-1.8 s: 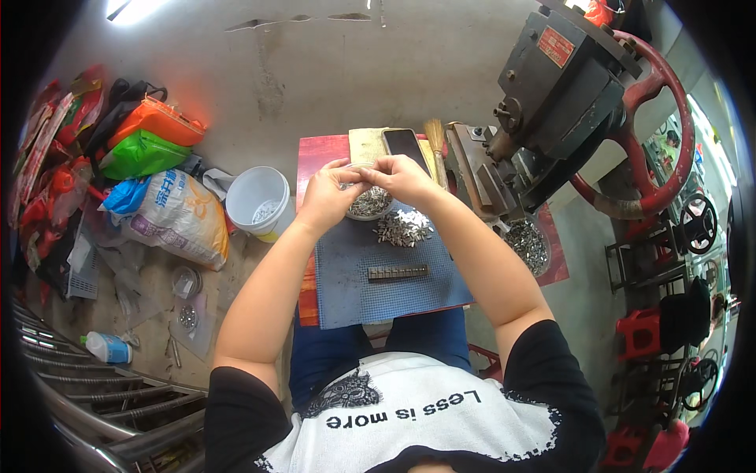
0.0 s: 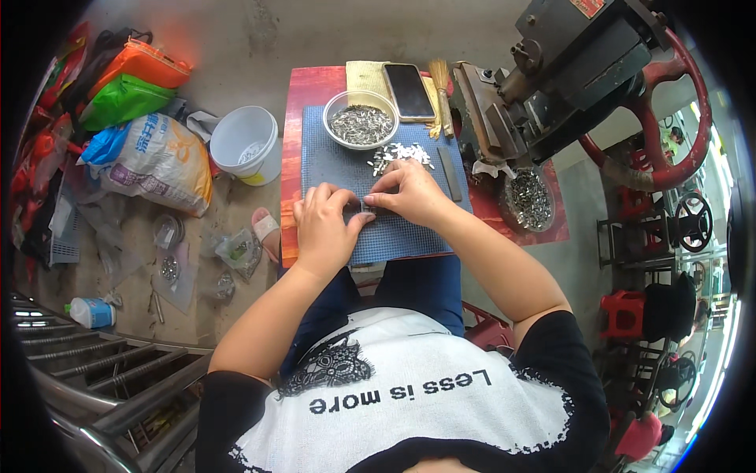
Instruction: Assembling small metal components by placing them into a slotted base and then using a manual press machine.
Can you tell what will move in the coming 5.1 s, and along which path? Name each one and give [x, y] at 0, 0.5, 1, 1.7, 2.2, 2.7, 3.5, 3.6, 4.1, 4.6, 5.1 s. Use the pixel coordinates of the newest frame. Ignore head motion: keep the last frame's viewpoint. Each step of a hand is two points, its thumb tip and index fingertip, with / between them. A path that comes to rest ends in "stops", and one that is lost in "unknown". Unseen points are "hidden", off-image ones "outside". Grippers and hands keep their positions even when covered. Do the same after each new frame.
slotted dark metal base bar: [369, 209] [370, 209] [369, 209] [381, 209] [384, 209] [387, 208] [392, 220] [392, 221] [382, 215] [382, 215] [387, 220]
left hand: [368, 218]/[354, 202] [370, 216]/[357, 205] [369, 216]/[356, 207] [368, 216]/[355, 208] [367, 216]/[354, 208] [366, 215]/[354, 208] [376, 232]/[364, 225] [377, 234]/[364, 228] [373, 224]/[363, 217] stops
right hand: [368, 201]/[374, 195] [374, 202]/[378, 193] [368, 204]/[376, 195] [394, 206]/[398, 197] [407, 207]/[409, 197] [420, 205]/[421, 197] [391, 188]/[390, 178] [400, 199]/[398, 190] [374, 205]/[375, 197] [372, 205]/[371, 198] [359, 174]/[362, 165]

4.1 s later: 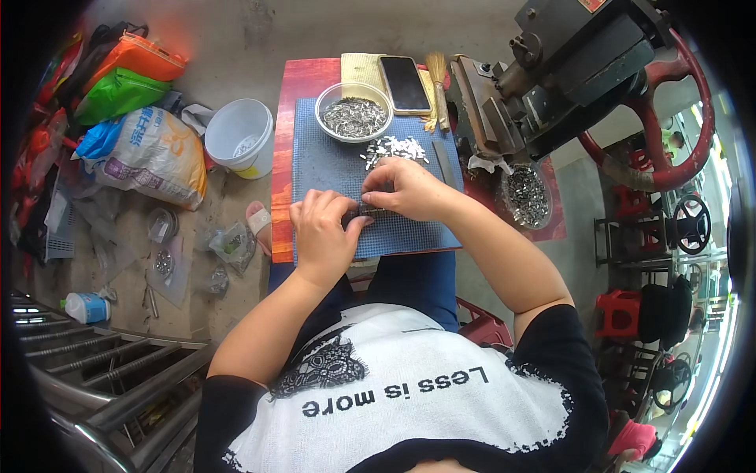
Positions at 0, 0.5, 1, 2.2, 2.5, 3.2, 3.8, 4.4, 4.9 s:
slotted dark metal base bar: [374, 209] [374, 210] [380, 215] [381, 210] [383, 213] [385, 214] [386, 214] [392, 213] [510, 119]
flat grey metal cover strip: [444, 162] [444, 162] [444, 162] [397, 203] [398, 204] [395, 205] [399, 204] [407, 202] [521, 113]
left hand: [365, 219]/[355, 211] [367, 220]/[355, 211] [370, 223]/[357, 215] [362, 201]/[354, 198] [365, 212]/[354, 200] [341, 210]/[343, 199] [352, 207]/[356, 202] [357, 211]/[364, 203] [468, 166]/[458, 98]
right hand: [367, 199]/[368, 191] [365, 200]/[364, 192] [352, 168]/[355, 159] [405, 215]/[403, 198] [404, 217]/[404, 197] [401, 224]/[400, 208] [402, 226]/[399, 208] [403, 224]/[401, 207] [508, 131]/[518, 129]

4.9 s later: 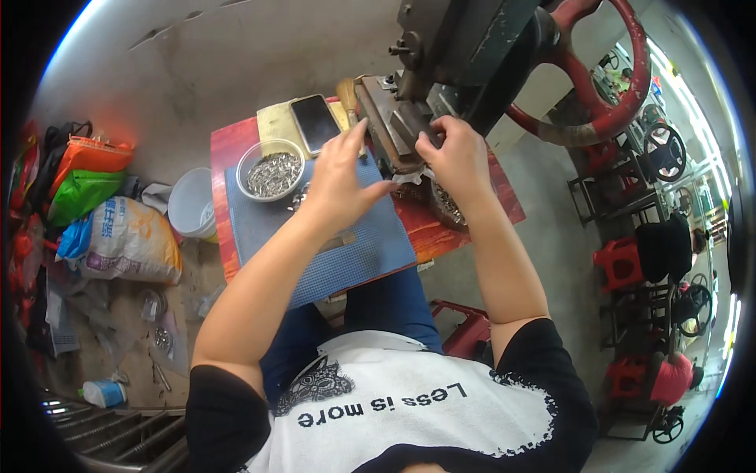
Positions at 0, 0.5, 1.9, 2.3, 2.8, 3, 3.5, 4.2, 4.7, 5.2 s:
slotted dark metal base bar: [418, 125] [408, 130] [402, 114] [413, 134] [412, 133] [414, 135] [475, 177] [426, 192] [326, 244] [326, 246]
flat grey metal cover strip: [413, 121] [405, 128] [401, 113] [410, 134] [409, 133] [410, 135] [394, 159] [371, 198] [368, 194] [366, 191]
left hand: [387, 188]/[359, 125] [427, 161]/[384, 96] [421, 136]/[370, 72] [430, 166]/[374, 96] [426, 169]/[372, 97] [428, 169]/[376, 95] [468, 206]/[474, 124] [353, 190]/[339, 161] [311, 259]/[302, 244] [319, 224]/[319, 214]
right hand: [418, 139]/[431, 131] [423, 130]/[428, 130] [601, 105]/[614, 110] [593, 115]/[607, 116] [481, 124]/[497, 114] [436, 136]/[436, 123] [474, 168]/[470, 169] [416, 209]/[413, 191] [345, 207]/[346, 199] [343, 215]/[343, 206]

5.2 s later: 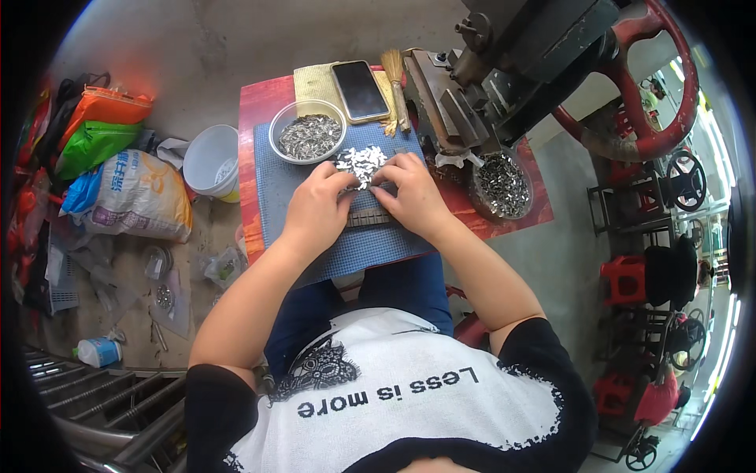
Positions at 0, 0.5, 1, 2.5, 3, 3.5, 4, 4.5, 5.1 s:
left hand: [352, 196]/[353, 185] [361, 190]/[360, 182] [334, 195]/[331, 188] [322, 204]/[322, 197] [329, 221]/[326, 215] [339, 191]/[338, 183] [345, 188]/[341, 182] [337, 198]/[333, 192] [331, 207]/[328, 199]
right hand: [378, 189]/[378, 180] [388, 212]/[387, 202] [388, 216]/[385, 210] [372, 188]/[373, 181] [373, 218]/[376, 211] [367, 188]/[370, 181] [369, 221]/[368, 212] [361, 186]/[366, 181] [362, 221]/[359, 212]

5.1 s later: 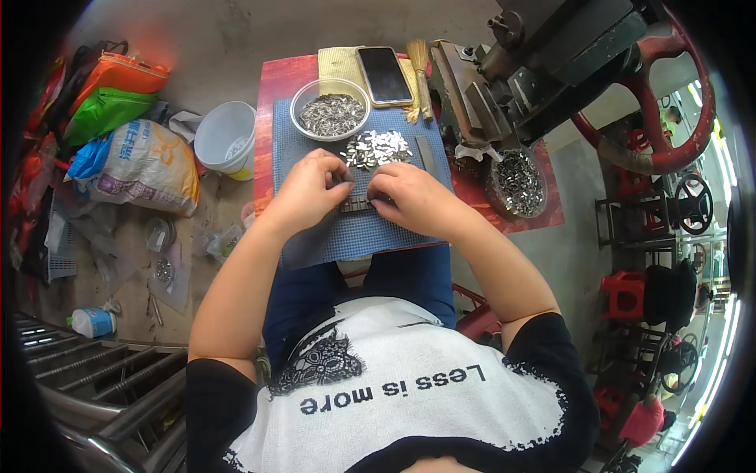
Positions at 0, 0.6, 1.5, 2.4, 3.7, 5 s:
slotted dark metal base bar: [358, 205] [358, 205] [367, 205] [375, 200] [375, 203] [351, 201]
left hand: [347, 188]/[344, 180] [350, 211]/[347, 195] [350, 216]/[339, 204] [333, 125]/[334, 112] [336, 109]/[330, 101] [352, 211]/[337, 201]
right hand: [377, 205]/[376, 195] [372, 169]/[374, 161] [388, 186]/[392, 177] [398, 178]/[406, 180] [327, 95]/[333, 98] [350, 196]/[356, 188]

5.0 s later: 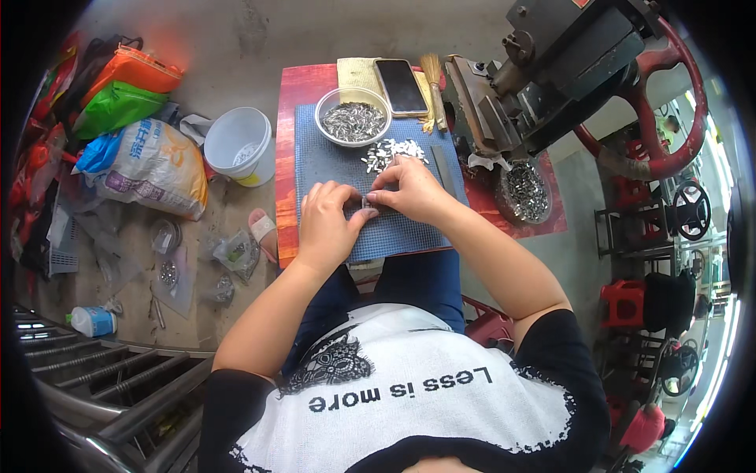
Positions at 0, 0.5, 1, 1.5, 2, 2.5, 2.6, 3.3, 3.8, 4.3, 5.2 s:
slotted dark metal base bar: [371, 205] [372, 205] [380, 207] [385, 205] [389, 206] [390, 207] [389, 208] [384, 209] [388, 209] [501, 116] [492, 121]
flat grey metal cover strip: [444, 169] [444, 169] [444, 169] [444, 169] [444, 169] [425, 181] [421, 184] [393, 202] [395, 209] [508, 111] [506, 117]
left hand: [372, 214]/[357, 204] [372, 213]/[358, 205] [372, 212]/[357, 205] [371, 213]/[357, 205] [371, 213]/[356, 205] [373, 214]/[359, 205] [373, 214]/[358, 205] [361, 202]/[357, 200] [369, 216]/[361, 201] [499, 160]/[471, 83] [502, 156]/[473, 75]
right hand: [369, 200]/[374, 193] [376, 200]/[381, 193] [394, 201]/[398, 192] [406, 201]/[409, 192] [423, 201]/[424, 194] [405, 127]/[406, 122] [432, 147]/[436, 145] [405, 210]/[403, 196] [409, 219]/[405, 202] [507, 126]/[516, 124] [581, 121]/[587, 133]

